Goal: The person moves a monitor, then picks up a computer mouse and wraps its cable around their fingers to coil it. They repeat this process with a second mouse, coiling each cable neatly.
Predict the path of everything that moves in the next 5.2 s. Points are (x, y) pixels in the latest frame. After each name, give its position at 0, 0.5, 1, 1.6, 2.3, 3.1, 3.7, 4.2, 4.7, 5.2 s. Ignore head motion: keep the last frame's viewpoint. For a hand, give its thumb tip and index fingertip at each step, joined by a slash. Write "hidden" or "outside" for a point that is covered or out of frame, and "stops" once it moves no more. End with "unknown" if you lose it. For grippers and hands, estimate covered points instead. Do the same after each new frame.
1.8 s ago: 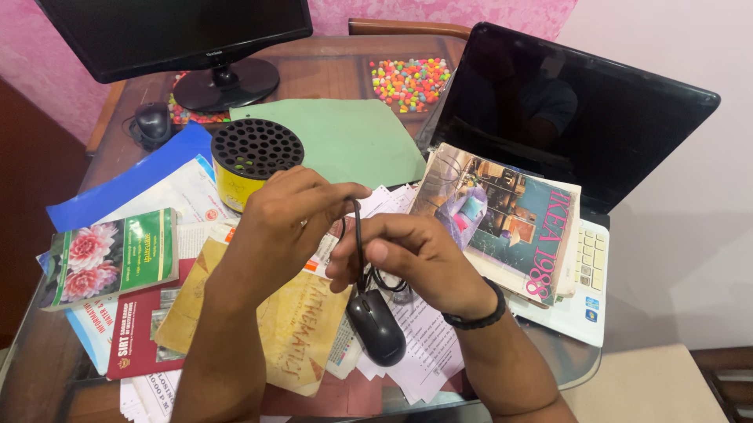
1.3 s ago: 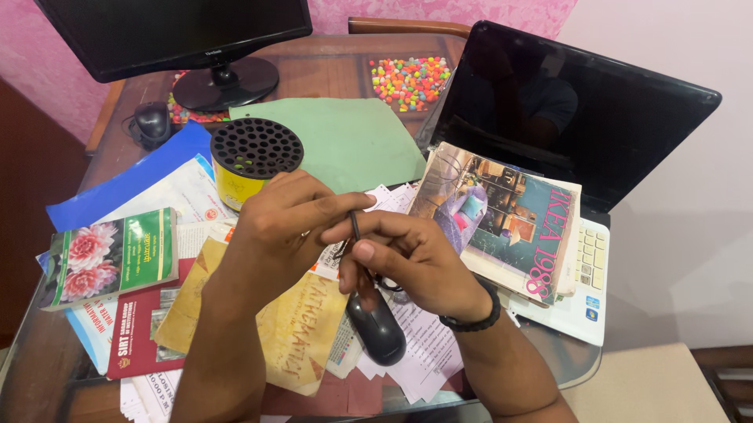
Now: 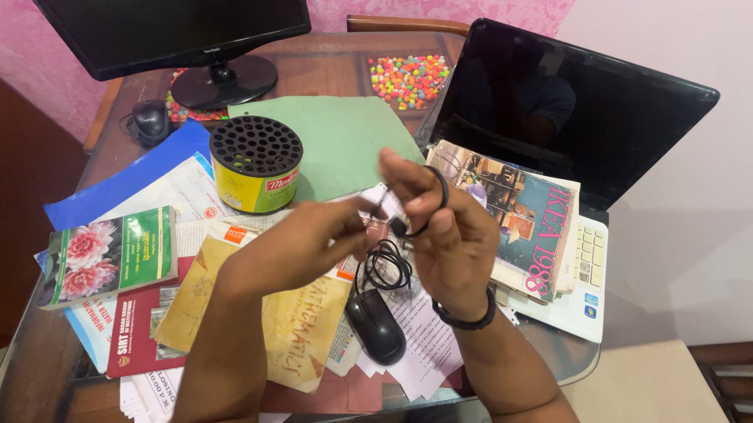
black wired mouse with cable: (375, 324) (374, 332) (364, 339) (365, 345) stops
left hand: (371, 242)/(379, 226) (355, 221)/(358, 207) (337, 199)/(343, 188) (331, 217)/(352, 210) (355, 222)/(366, 209) (361, 253)/(365, 242) (333, 208)/(334, 194) (307, 211)/(330, 202) (334, 228)/(354, 210) (338, 218)/(364, 209)
right hand: (441, 217)/(411, 207) (387, 191)/(382, 186) (366, 220)/(363, 208) (393, 258)/(378, 280) (424, 220)/(399, 221) (378, 214)/(378, 199) (371, 211)/(367, 197) (358, 270)/(346, 283) (389, 261)/(371, 281) (405, 245)/(381, 256)

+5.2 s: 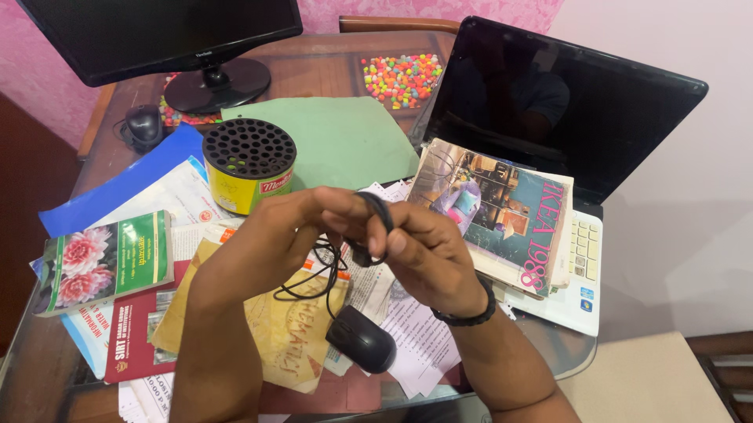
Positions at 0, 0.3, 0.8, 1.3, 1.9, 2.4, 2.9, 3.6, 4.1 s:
left hand: (331, 214)/(356, 205) (344, 224)/(354, 220) (345, 245)/(355, 229) (306, 218)/(320, 204) (304, 213)/(323, 200) (318, 214)/(353, 201) (350, 232)/(355, 227) (325, 239)/(340, 223) (318, 228)/(337, 224)
right hand: (395, 238)/(373, 250) (392, 235)/(370, 241) (384, 186)/(385, 179) (360, 203)/(362, 198) (347, 270)/(346, 278) (388, 259)/(375, 276) (416, 221)/(397, 231) (366, 215)/(364, 205) (365, 241)/(354, 235)

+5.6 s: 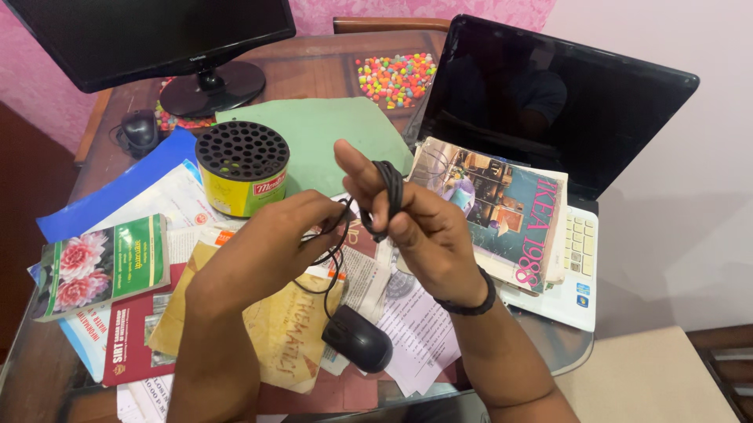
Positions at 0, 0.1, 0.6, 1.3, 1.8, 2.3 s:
left hand: (338, 237)/(339, 221) (335, 238)/(342, 217) (343, 228)/(344, 219) (320, 210)/(319, 194) (304, 205)/(299, 192) (94, 148)/(139, 161)
right hand: (392, 223)/(377, 229) (374, 230)/(364, 232) (352, 219)/(355, 212) (368, 200)/(370, 192) (346, 267)/(342, 268) (370, 330)/(363, 335)

